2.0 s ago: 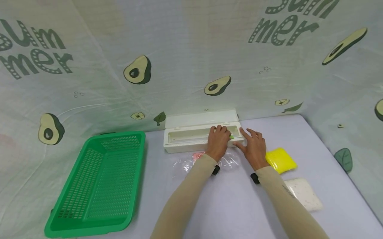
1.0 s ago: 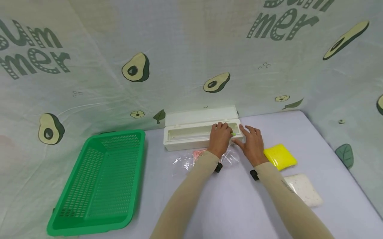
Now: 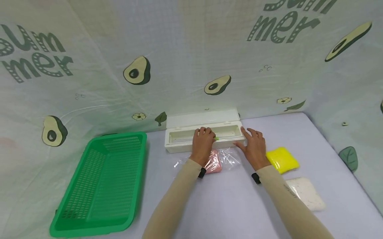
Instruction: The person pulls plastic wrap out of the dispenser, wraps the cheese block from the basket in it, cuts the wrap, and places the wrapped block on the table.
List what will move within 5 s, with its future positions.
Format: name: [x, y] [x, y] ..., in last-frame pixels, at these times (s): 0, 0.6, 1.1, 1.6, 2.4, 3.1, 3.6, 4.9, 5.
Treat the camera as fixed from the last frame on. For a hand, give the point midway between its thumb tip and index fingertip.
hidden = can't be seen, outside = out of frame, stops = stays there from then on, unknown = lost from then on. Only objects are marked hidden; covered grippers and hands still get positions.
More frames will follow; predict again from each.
pink cheese block: [210, 161] [210, 161] [210, 161] [210, 161] [210, 161] [210, 161] [210, 161] [201, 165] [200, 166]
small green slide cutter: [215, 139] [202, 140] [180, 142] [170, 143] hidden hidden [167, 143] stops
left hand: [217, 140] [203, 141] [180, 143] [168, 143] [176, 145] [175, 149] [176, 164] [202, 170] [201, 169]
right hand: [241, 136] [241, 137] [241, 136] [241, 137] [241, 137] [237, 146] [240, 163] [213, 175] [212, 177]

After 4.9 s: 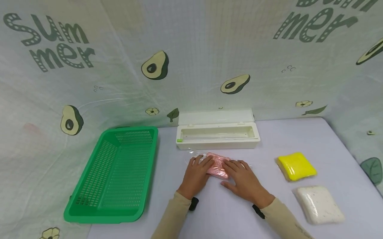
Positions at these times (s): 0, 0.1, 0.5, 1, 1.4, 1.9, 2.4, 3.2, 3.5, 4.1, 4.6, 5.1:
pink cheese block: [218, 166] [218, 167] [217, 170] [217, 171] [217, 171] [217, 171] [217, 171] [216, 171] [217, 172] [218, 180] stops
clear plastic wrap sheet: [217, 165] [217, 165] [218, 179] [218, 178] [217, 174] [217, 169] [217, 169] [216, 168] [216, 168] [218, 176] stops
left hand: [213, 169] [213, 168] [216, 171] [215, 188] [215, 186] [214, 182] [212, 179] [215, 179] [215, 183] [217, 188] [210, 173] [209, 167]
right hand: [225, 176] [224, 178] [231, 185] [230, 195] [229, 192] [225, 185] [228, 173] [223, 179] [224, 184] [224, 191] [225, 171] [224, 164]

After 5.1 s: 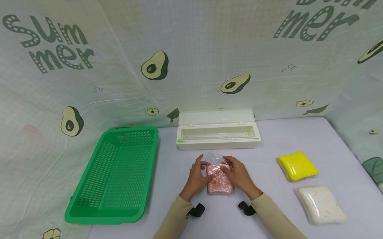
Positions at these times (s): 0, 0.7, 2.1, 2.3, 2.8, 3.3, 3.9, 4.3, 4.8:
pink cheese block: [220, 179] [219, 181] [221, 187] [221, 187] [222, 187] [222, 187] [221, 183] [219, 181] [220, 179]
clear plastic wrap sheet: [219, 175] [219, 179] [221, 187] [221, 187] [222, 187] [222, 187] [221, 183] [219, 181] [220, 179]
left hand: [209, 167] [214, 174] [220, 196] [221, 196] [222, 197] [221, 200] [213, 176] [206, 177] [213, 181]
right hand: [225, 165] [227, 167] [225, 197] [226, 196] [226, 198] [230, 193] [225, 173] [224, 177] [229, 183]

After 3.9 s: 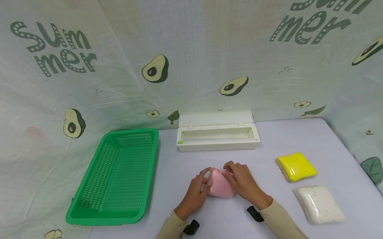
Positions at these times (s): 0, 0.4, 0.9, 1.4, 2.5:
pink cheese block: [221, 183] [218, 181] [220, 180] [238, 171] [246, 166]
clear plastic wrap sheet: [221, 183] [218, 181] [220, 180] [238, 171] [246, 166]
left hand: [213, 176] [206, 178] [213, 182] [232, 174] [239, 168]
right hand: [225, 174] [223, 177] [228, 183] [248, 174] [255, 170]

